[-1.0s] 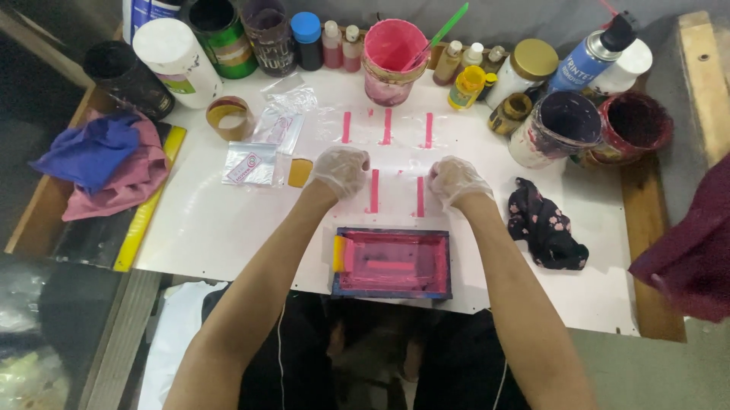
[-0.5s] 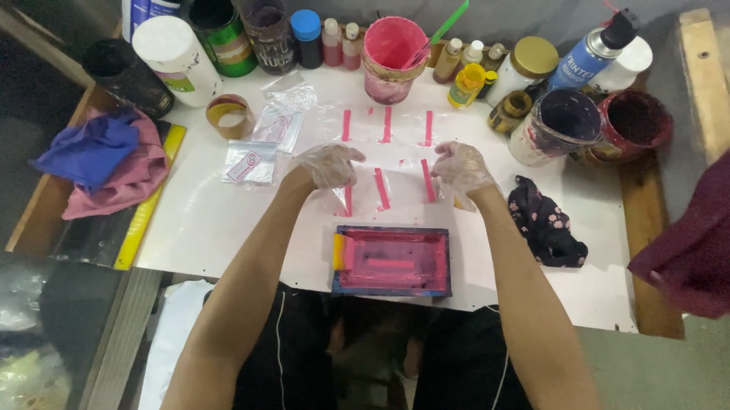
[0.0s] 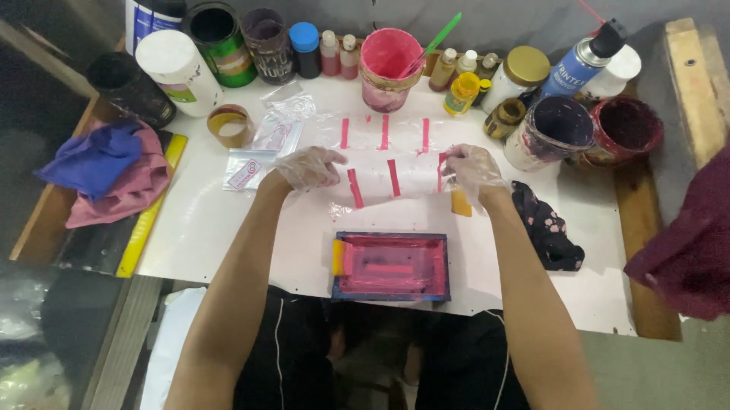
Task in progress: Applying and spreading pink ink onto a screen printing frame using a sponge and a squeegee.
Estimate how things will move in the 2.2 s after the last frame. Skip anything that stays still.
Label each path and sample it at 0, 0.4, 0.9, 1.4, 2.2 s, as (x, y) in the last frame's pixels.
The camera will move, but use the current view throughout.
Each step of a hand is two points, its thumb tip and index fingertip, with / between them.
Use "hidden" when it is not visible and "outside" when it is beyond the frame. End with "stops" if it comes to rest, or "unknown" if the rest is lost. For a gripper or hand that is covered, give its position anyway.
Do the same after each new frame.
clear plastic sheet with pink stripes: (394, 179) (389, 169) (387, 133) stops
left hand: (333, 182)/(344, 161) (324, 161)/(329, 138) (319, 112)/(314, 97) (325, 103)/(323, 95) (326, 106)/(326, 97)
right hand: (448, 162)/(443, 155) (451, 156)/(448, 147) (446, 129)/(449, 120) (442, 120)/(443, 114) (443, 120)/(445, 116)

